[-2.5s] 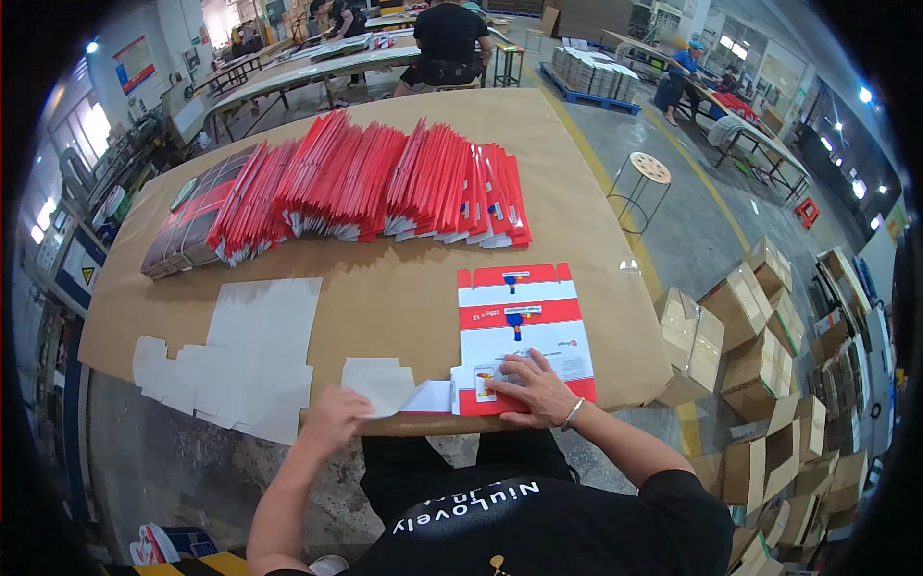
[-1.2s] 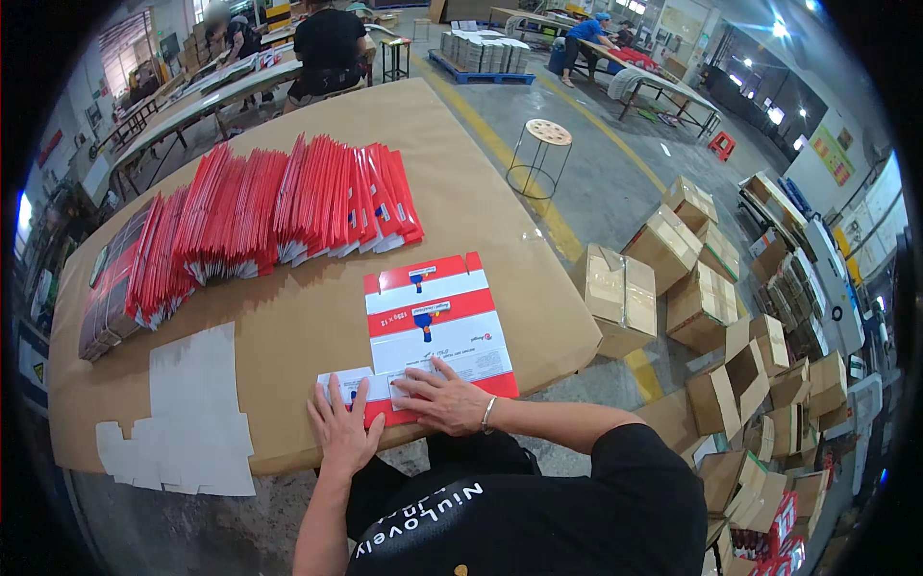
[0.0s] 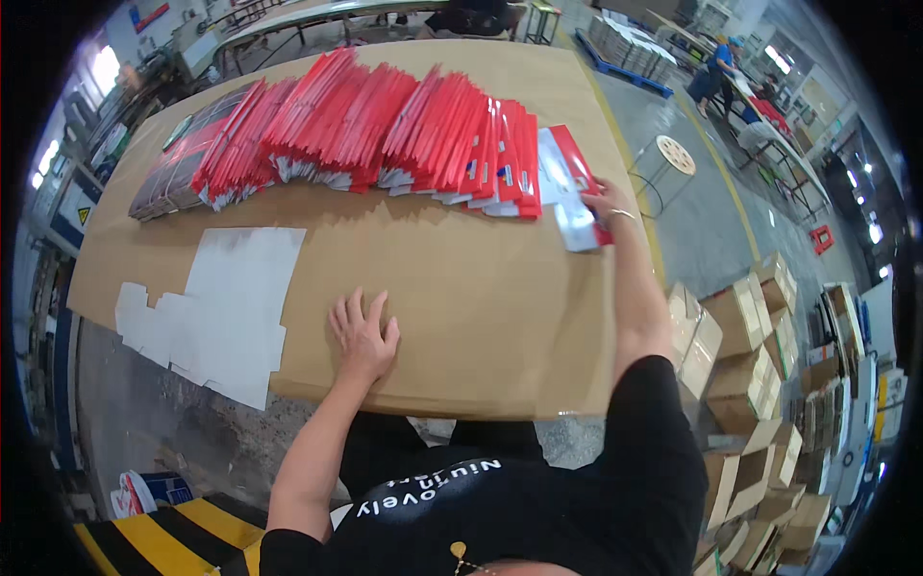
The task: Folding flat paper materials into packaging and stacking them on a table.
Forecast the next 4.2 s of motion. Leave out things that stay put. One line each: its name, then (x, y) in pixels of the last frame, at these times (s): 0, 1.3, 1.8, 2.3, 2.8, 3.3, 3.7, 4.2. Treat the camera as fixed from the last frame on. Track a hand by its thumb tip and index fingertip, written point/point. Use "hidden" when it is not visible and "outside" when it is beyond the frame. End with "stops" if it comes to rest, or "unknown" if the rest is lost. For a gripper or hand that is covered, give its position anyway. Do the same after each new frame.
red and white printed carton blank: (571, 187) (532, 164) stops
red and white printed carton blank: (231, 314) (436, 340) (482, 342) (487, 334) (531, 356) (465, 317) (506, 303) (475, 288)
left hand: (391, 321)/(380, 291) (415, 415)/(408, 359) (470, 386)/(472, 367) (450, 393)/(466, 355) (504, 429)/(512, 379) (393, 410)/(379, 352) (405, 390)/(430, 371) (403, 367)/(404, 354)
right hand: (585, 196)/(594, 178) (515, 414)/(500, 391) (522, 376)/(530, 352) (490, 403)/(488, 393) (535, 390)/(545, 377) (436, 391)/(426, 352) (487, 379)/(474, 349) (488, 387)/(476, 362)

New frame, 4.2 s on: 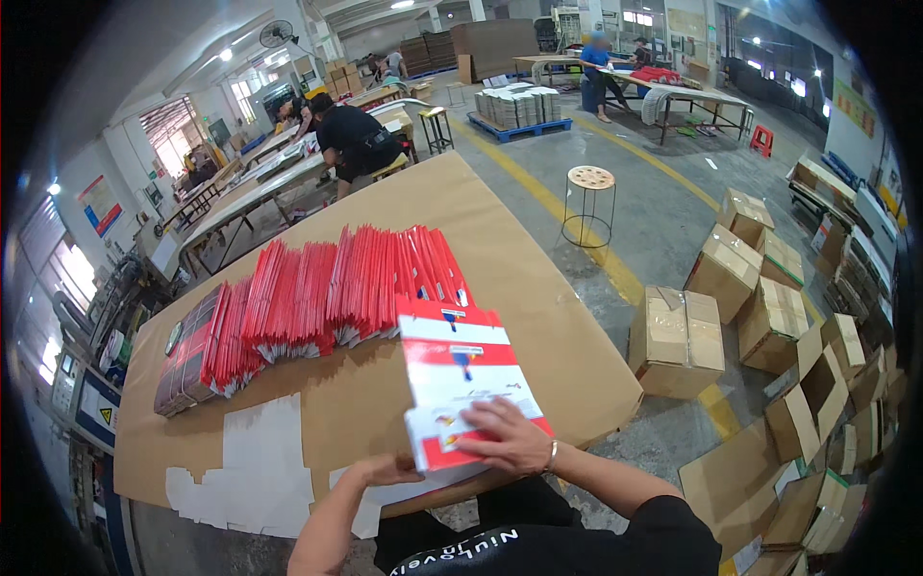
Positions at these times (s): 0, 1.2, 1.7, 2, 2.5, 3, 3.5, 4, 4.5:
red and white printed carton blank: (459, 392) (469, 385) (481, 392) (472, 395) (490, 402) (485, 397) (482, 403) (480, 406) (462, 411)
left hand: (420, 474)/(421, 464) (368, 502)/(383, 467) (347, 478)/(360, 465) (344, 473)/(333, 450) (366, 472)/(354, 463) (366, 472)/(357, 461) (370, 470)/(361, 462) (415, 468)/(411, 446) (446, 477)/(426, 437)
right hand: (482, 464)/(457, 447) (468, 461)/(445, 437) (473, 463)/(452, 441) (470, 467)/(449, 443) (495, 466)/(469, 443) (498, 463)/(470, 440) (501, 465)/(474, 442) (498, 470)/(471, 454) (502, 461)/(466, 454)

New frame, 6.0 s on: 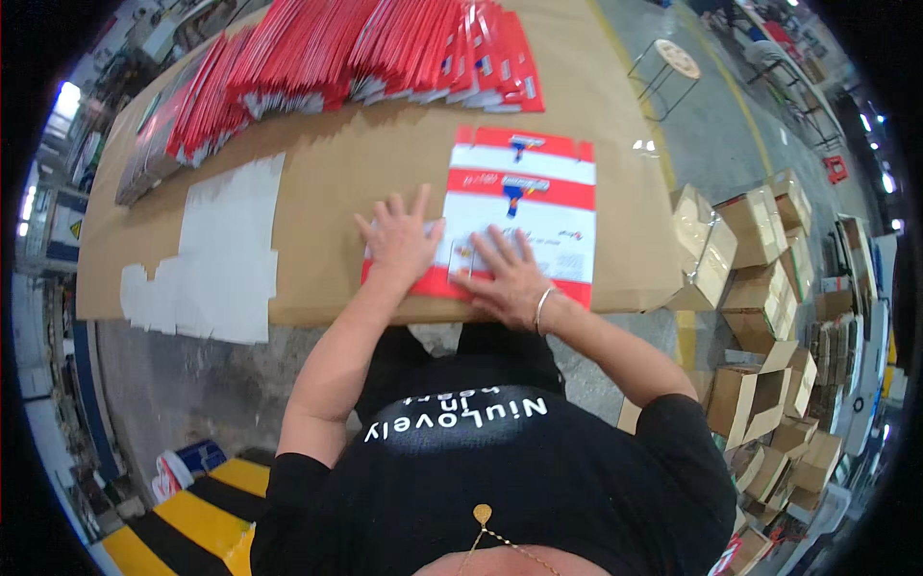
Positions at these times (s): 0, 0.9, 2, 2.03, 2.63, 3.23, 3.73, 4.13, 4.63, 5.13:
red and white printed carton blank: (512, 223) (581, 68) (511, 64) stops
red and white printed carton blank: (216, 259) (216, 259) (272, 240) (284, 238) (484, 214) (517, 227) (520, 239) (582, 268) (484, 223) (490, 218)
left hand: (434, 228)/(425, 193) (402, 232)/(393, 197) (380, 257)/(355, 223) (400, 260)/(379, 221) (454, 323)/(457, 259) (474, 285)/(478, 267) (480, 302)/(498, 260) (523, 349)/(543, 289) (406, 323)/(386, 266) (417, 285)/(411, 273)
right hand: (488, 303)/(459, 278) (559, 67)/(568, 60) (493, 293)/(487, 247) (476, 308)/(460, 263) (551, 318)/(536, 293) (531, 275)/(535, 247) (517, 304)/(516, 293) (569, 303)/(566, 302) (460, 294)/(447, 249) (505, 298)/(484, 270)

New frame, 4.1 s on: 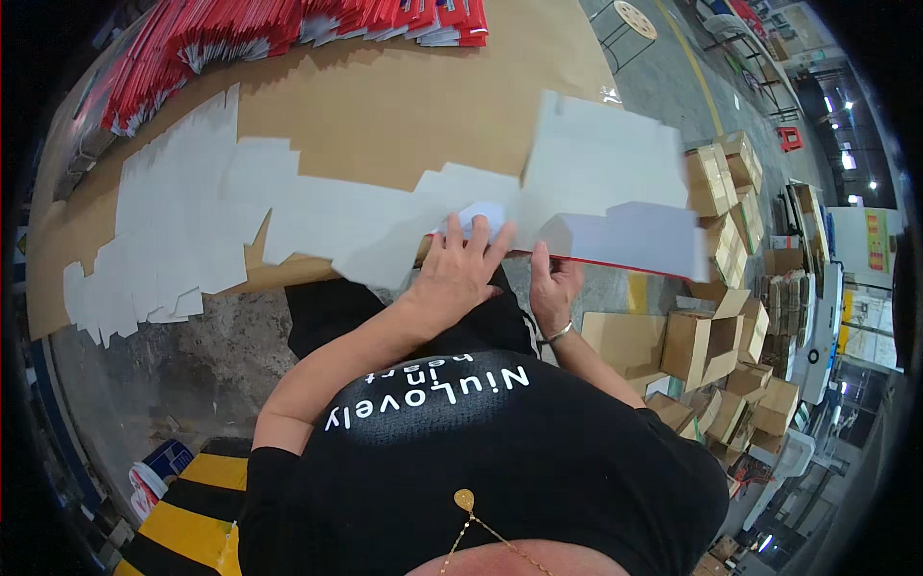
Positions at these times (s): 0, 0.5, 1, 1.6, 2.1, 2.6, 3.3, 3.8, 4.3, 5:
red and white printed carton blank: (555, 202) (442, 161) (438, 159) (436, 168) (446, 156) (456, 159) (471, 156) (584, 120) (533, 2) (451, 8)
red and white printed carton blank: (170, 223) (170, 223) (170, 223) (170, 223) (170, 223) (170, 223) (170, 223) (170, 223) (170, 223) (186, 211)
left hand: (488, 293)/(509, 228) (361, 274)/(337, 212) (372, 231)/(363, 219) (361, 255)/(356, 221) (281, 195)/(244, 187) (377, 236)/(383, 191) (393, 182)/(383, 141) (354, 184)/(340, 149) (352, 185)/(342, 150) (318, 174)/(275, 151)
right hand: (537, 241)/(533, 241) (419, 237)/(405, 188) (469, 238)/(446, 208) (454, 236)/(447, 197) (459, 237)/(440, 195) (462, 241)/(413, 235) (436, 241)/(417, 208) (628, 204)/(640, 167) (513, 21)/(521, 9) (531, 54)/(528, 42)

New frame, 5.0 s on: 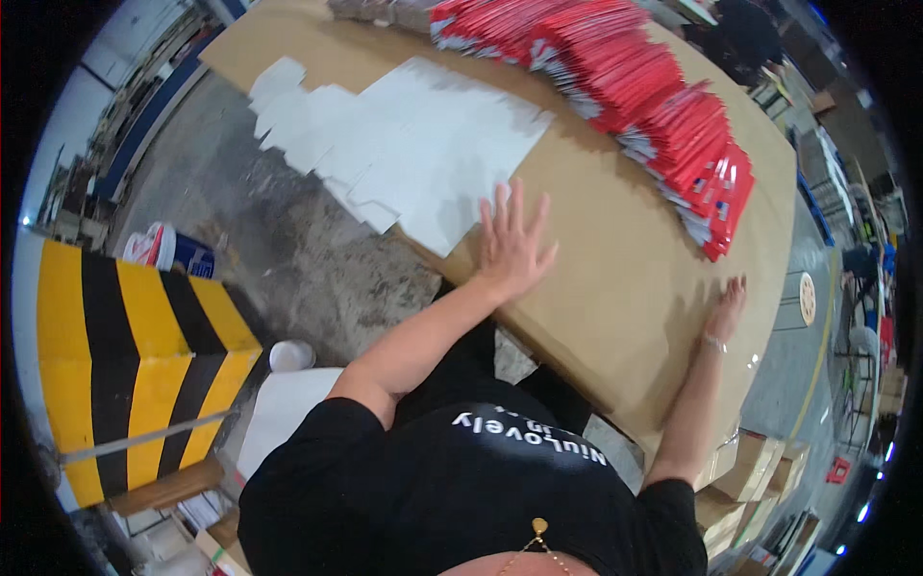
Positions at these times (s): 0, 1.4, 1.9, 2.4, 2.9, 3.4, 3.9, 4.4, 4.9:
red and white printed carton blank: (433, 151) (643, 356) (646, 398) (639, 313) (663, 331) (649, 338) (648, 337) (650, 341) (656, 341)
left hand: (554, 245)/(544, 198) (561, 335)/(590, 312) (578, 400)/(622, 386) (529, 392)/(547, 347) (533, 311)/(538, 306) (510, 320)/(528, 303) (522, 229)/(515, 200) (556, 328)/(590, 299) (582, 308)/(605, 277)
right hand: (733, 289)/(737, 276) (600, 396)/(607, 377) (602, 416)/(586, 413) (603, 383)/(607, 355) (606, 394)/(621, 366) (593, 383)/(607, 353) (598, 388)/(608, 353) (590, 390)/(579, 352) (583, 374)/(594, 338)

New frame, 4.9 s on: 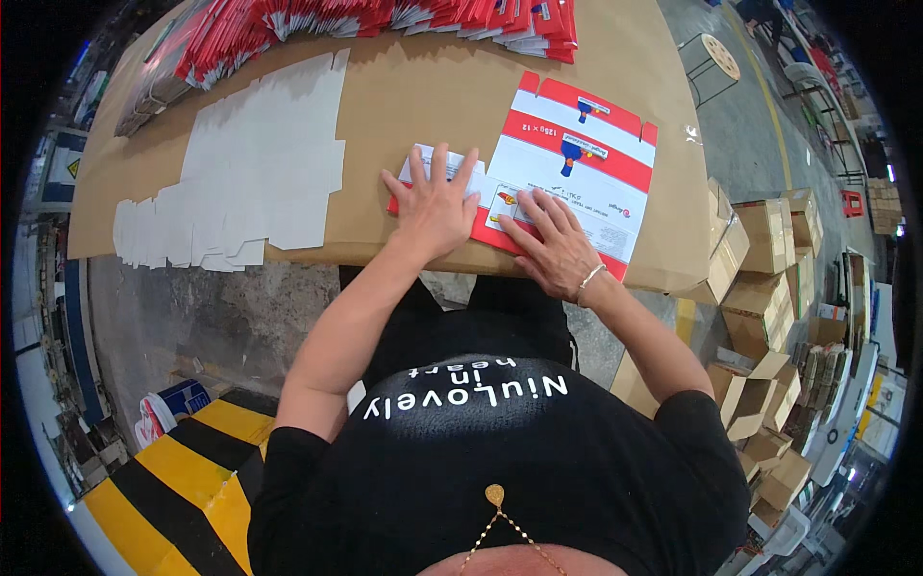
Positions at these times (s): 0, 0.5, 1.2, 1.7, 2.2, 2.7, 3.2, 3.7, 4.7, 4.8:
red and white printed carton blank: (560, 180) (628, 155) (641, 199) (576, 19) stops
red and white printed carton blank: (252, 170) (252, 170) (252, 170) (252, 170) (251, 173) (389, 203) (536, 182) (557, 180) (520, 161) (516, 159)
left hand: (473, 198)/(474, 155) (437, 181)/(422, 138) (436, 189)/(428, 151) (437, 192)/(433, 157) (455, 161)/(428, 122) (461, 245)/(437, 174) (492, 229)/(491, 200) (425, 230)/(452, 197) (460, 306)/(453, 249) (415, 285)/(391, 218)
right hand: (520, 257)/(502, 218) (650, 252)/(658, 214) (713, 249)/(724, 205) (586, 29)/(599, 29) (648, 63)/(657, 50) (509, 279)/(477, 243) (607, 235)/(638, 200) (511, 258)/(505, 239) (505, 240)/(506, 211) (483, 235)/(484, 199)

